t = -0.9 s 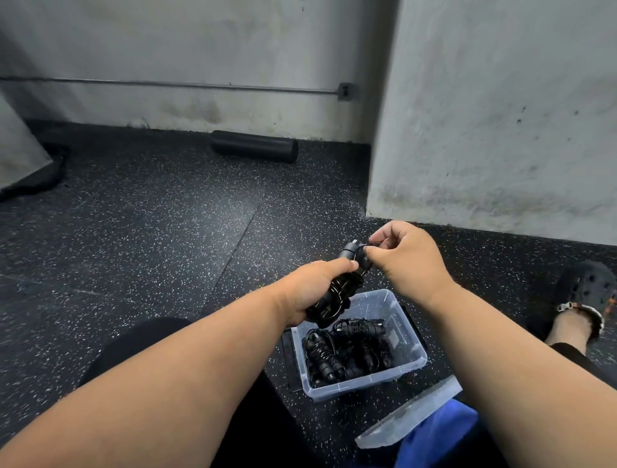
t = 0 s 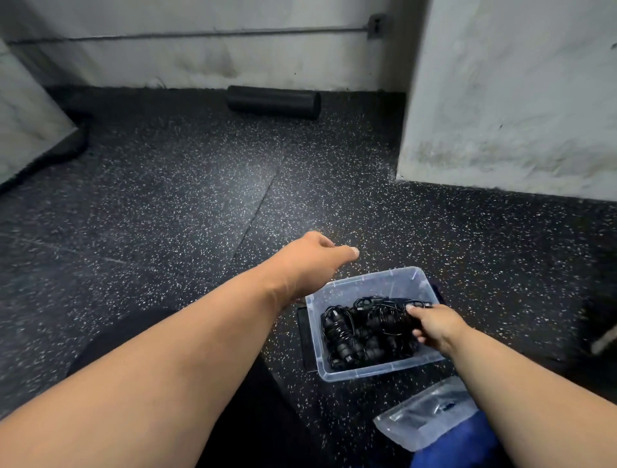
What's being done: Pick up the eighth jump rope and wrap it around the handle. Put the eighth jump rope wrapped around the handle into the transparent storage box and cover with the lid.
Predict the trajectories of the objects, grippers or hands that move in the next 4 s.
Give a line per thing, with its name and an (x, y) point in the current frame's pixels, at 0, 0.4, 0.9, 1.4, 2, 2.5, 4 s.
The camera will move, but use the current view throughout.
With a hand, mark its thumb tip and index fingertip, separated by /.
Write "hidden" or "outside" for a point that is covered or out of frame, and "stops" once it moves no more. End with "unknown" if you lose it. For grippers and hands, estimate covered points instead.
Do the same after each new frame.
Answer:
clear plastic lid with black handle: (429, 413) (429, 413) (429, 413) (436, 416) (396, 383) (380, 339) (372, 329)
left hand: (356, 245)/(337, 251) (360, 262)/(342, 268) (374, 277)/(354, 278) (379, 301)/(359, 293) (387, 321)/(368, 329) (326, 316)/(315, 291) (311, 325)/(308, 330)
right hand: (405, 310)/(408, 315) (416, 327)/(413, 321) (400, 321)/(399, 315) (439, 446)/(429, 430) (402, 363)/(409, 361) (435, 279)/(430, 285) (429, 303)/(456, 310)

